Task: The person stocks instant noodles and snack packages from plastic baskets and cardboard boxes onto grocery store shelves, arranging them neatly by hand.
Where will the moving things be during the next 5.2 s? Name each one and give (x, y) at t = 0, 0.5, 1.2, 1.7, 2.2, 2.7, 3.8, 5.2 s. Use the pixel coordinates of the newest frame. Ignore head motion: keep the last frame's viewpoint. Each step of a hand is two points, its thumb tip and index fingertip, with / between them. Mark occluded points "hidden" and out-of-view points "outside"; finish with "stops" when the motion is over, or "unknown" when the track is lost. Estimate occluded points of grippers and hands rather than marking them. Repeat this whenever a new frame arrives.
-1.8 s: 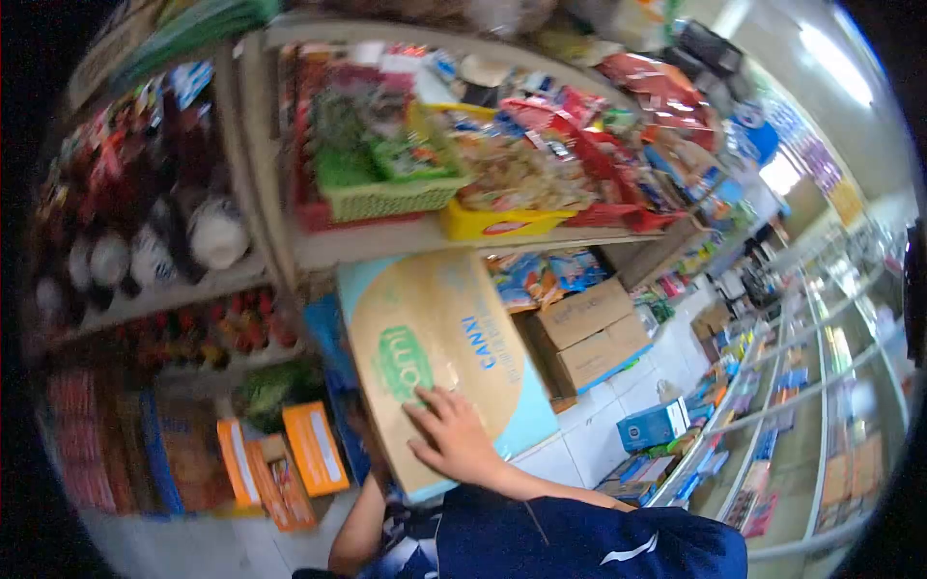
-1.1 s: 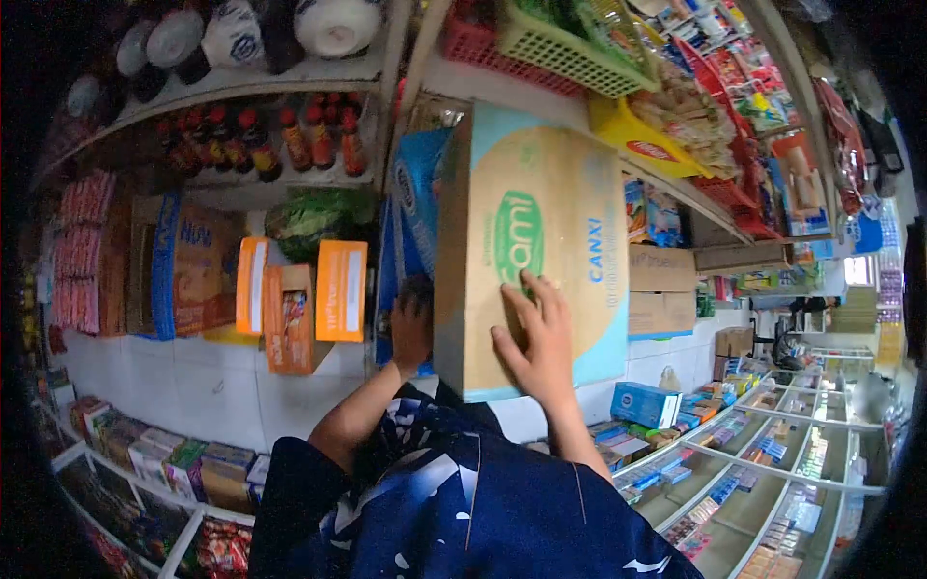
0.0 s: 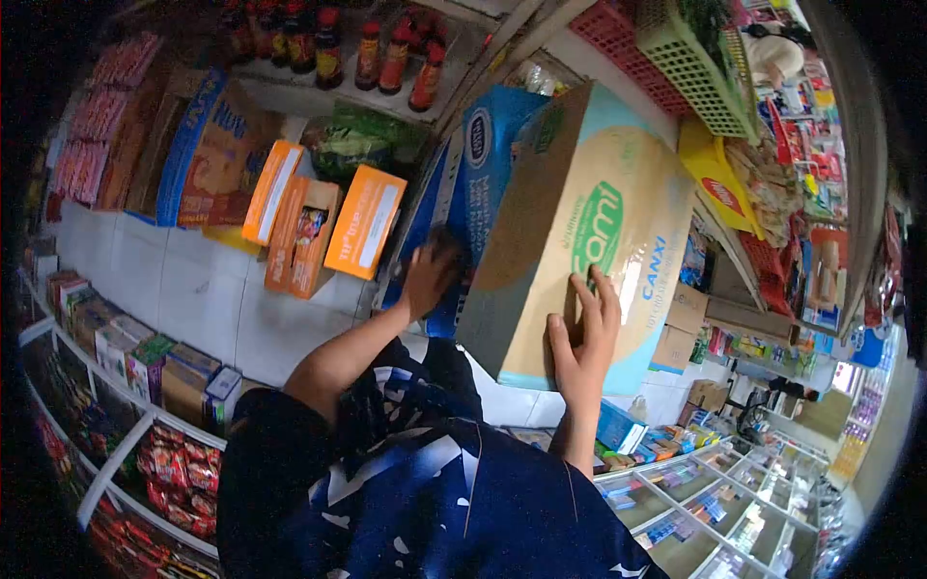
dark patterned cleaning cloth: (445, 252) (423, 242) (411, 256) (382, 291) (614, 376) (618, 183) (705, 219) (288, 576)
left hand: (448, 269)/(452, 245) (431, 237)/(427, 228) (415, 271)/(417, 255) (388, 283)/(379, 260) (569, 415)/(579, 359) (521, 371)/(528, 334) (527, 361)/(524, 313) outside/(268, 565)
right hand: (554, 319)/(574, 280) (554, 318)/(576, 279) (553, 318)/(574, 283) (571, 336)/(595, 299) (599, 395)/(634, 361) (594, 213)/(615, 182) (694, 241)/(698, 228) (319, 571)/outside

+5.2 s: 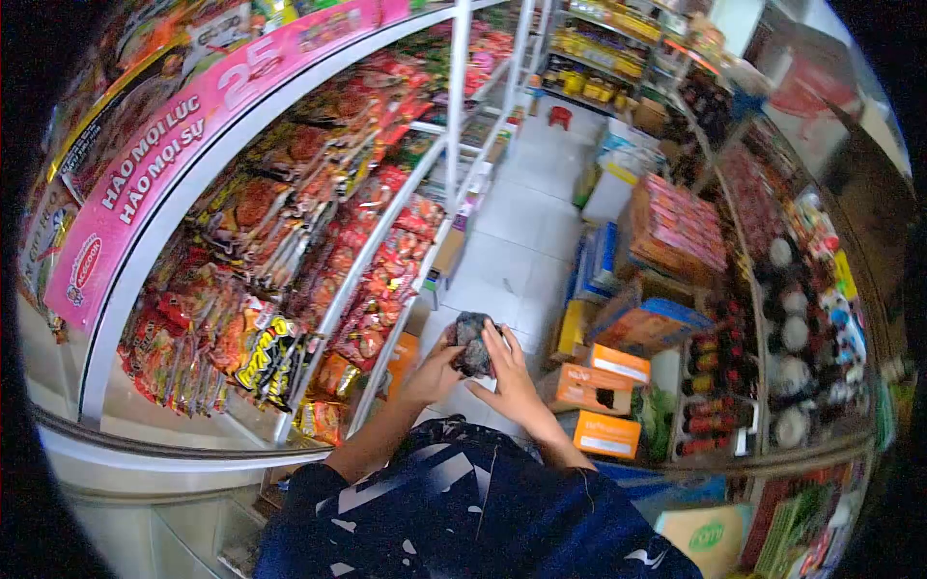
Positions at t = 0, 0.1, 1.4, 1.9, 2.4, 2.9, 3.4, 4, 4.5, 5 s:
dark patterned cleaning cloth: (472, 345) (432, 312) (322, 265) (322, 265) (329, 253) (379, 186) (411, 138) (413, 141) (406, 157) (390, 186)
black smartphone: hidden hidden (442, 100) (460, 107) stops
left hand: (461, 348)/(468, 323) (431, 325)/(418, 288) (336, 267)/(315, 264) (337, 265)/(316, 260) (347, 266)/(325, 251) (387, 182)/(374, 178) (347, 245)/(325, 245) (338, 268)/(322, 263) stops
right hand: (472, 385)/(483, 331) (446, 351)/(448, 293) (451, 103)/(454, 97) (433, 119)/(435, 116) (434, 122)/(435, 117) (460, 135)/(458, 134) (421, 146)/(420, 141) (417, 146)/(412, 139) (406, 166)/(403, 157) (391, 195)/(387, 187)

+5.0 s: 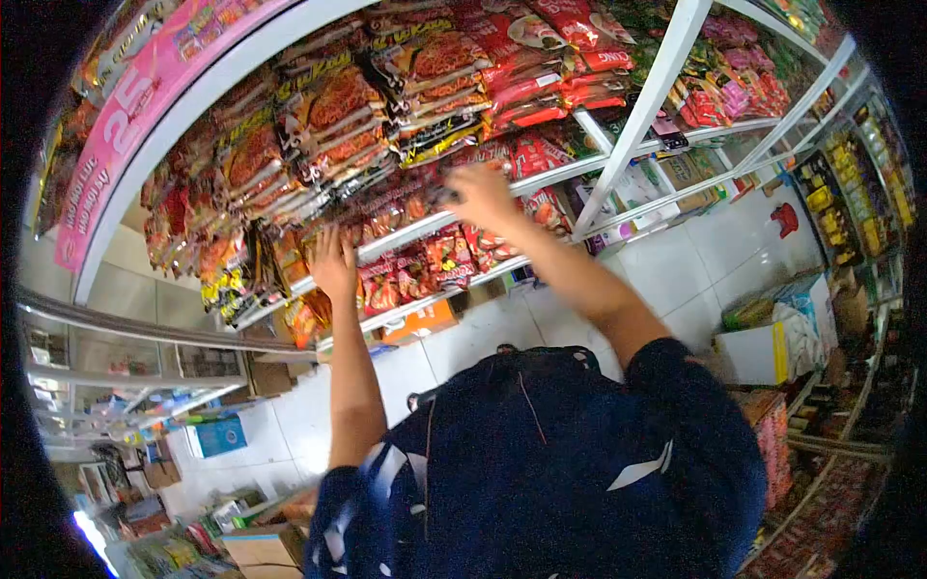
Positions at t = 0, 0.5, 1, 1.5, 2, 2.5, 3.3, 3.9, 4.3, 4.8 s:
dark patterned cleaning cloth: (455, 190) (429, 204) (417, 207) (467, 174) (508, 153) (535, 136) (435, 201) (435, 197) (532, 139) (481, 238)
right hand: (445, 203)/(452, 187) (424, 209)/(433, 197) (416, 217)/(422, 202) (455, 182)/(469, 171) (499, 159)/(510, 149) (525, 141)/(539, 134) (430, 209)/(437, 194) (430, 213)/(439, 198) (527, 143)/(538, 136) (490, 214)/(477, 212)

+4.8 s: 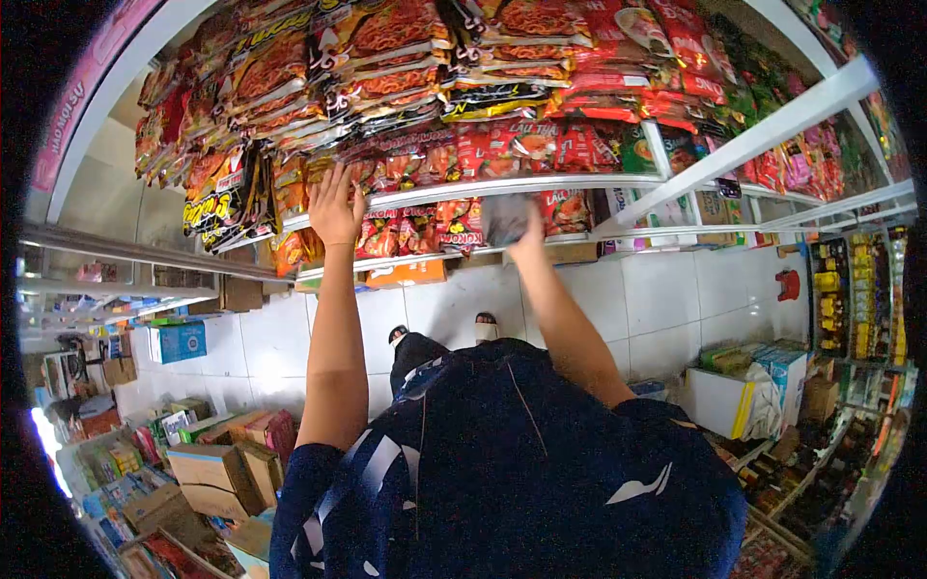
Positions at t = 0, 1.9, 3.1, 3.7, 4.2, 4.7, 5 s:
dark patterned cleaning cloth: (505, 219) (575, 219) hidden outside (556, 412) (653, 492) (724, 438)
left hand: (356, 187)/(349, 166) (357, 195)/(344, 166) (63, 199)/(55, 188) (56, 205)/(48, 195) (478, 387)/(492, 376) (639, 476)/(666, 469) (709, 417)/(721, 399)
right hand: (523, 197)/(509, 190) (597, 210)/(581, 196) unknown

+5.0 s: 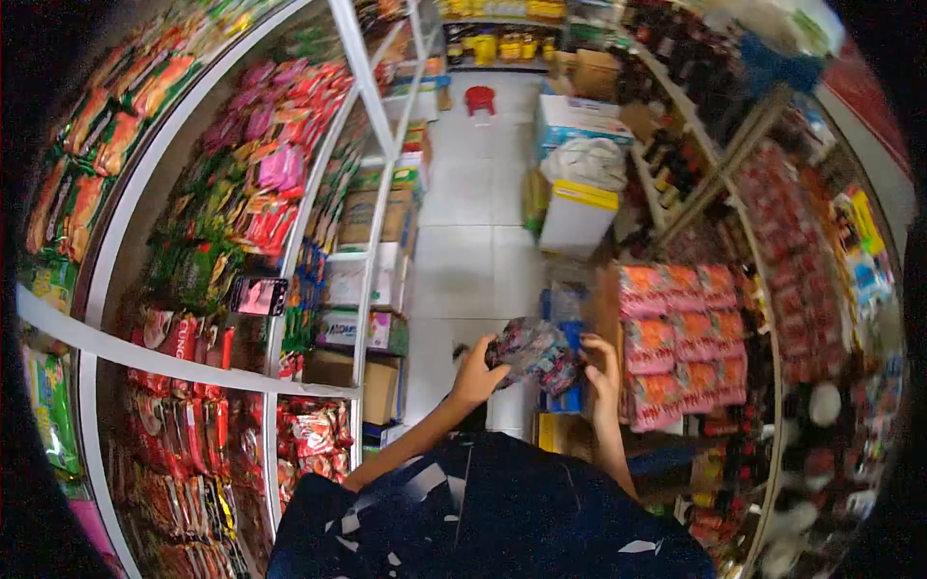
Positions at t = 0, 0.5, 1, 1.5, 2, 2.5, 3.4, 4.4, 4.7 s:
dark patterned cleaning cloth: (535, 355) (417, 175) (356, 141) (351, 146) (348, 149) (336, 176) (354, 110) (336, 144) (342, 132)
left hand: (508, 364)/(493, 337) (411, 197)/(407, 181) (343, 169)/(319, 160) (338, 170)/(314, 162) (331, 172)/(314, 161) stops
right hand: (587, 370)/(586, 341) (412, 179)/(416, 158) (356, 132)/(355, 134) (349, 134)/(339, 141) (328, 143)/(323, 149) (320, 151)/(315, 161) (356, 100)/(345, 109) (332, 135)/(331, 141) (335, 126)/(335, 132)

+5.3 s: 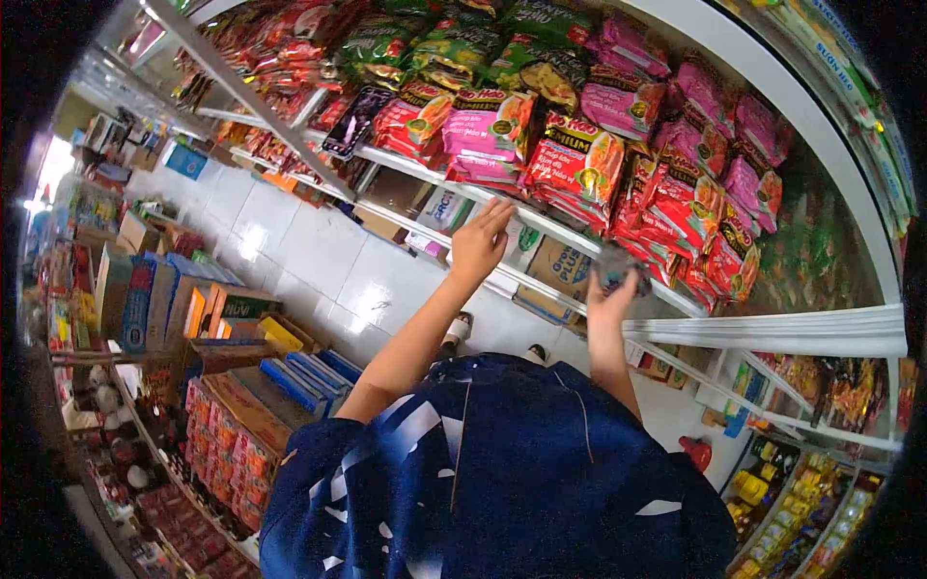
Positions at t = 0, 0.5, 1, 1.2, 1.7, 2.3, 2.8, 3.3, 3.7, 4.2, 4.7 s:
dark patterned cleaning cloth: (620, 271) (620, 292) (568, 268) (638, 303) (535, 263) (472, 208) (449, 198) (452, 199) (562, 250) (528, 239) (420, 187)
left hand: (499, 230)/(510, 208) (501, 229)/(514, 207) (501, 232)/(512, 207) (504, 233)/(512, 209) (527, 248)/(541, 252) (449, 178)/(473, 170) (424, 171)/(446, 158) (431, 173)/(452, 161) (542, 207)/(565, 207) (513, 205)/(531, 201) (395, 166)/(423, 151)
right hand: (632, 266)/(624, 256) (620, 290)/(627, 277) (574, 266)/(571, 252) (628, 301)/(631, 291) (552, 284)/(561, 251) (627, 302)/(670, 272) (612, 299)/(661, 267) (611, 299)/(661, 266) (615, 295)/(663, 268) stops

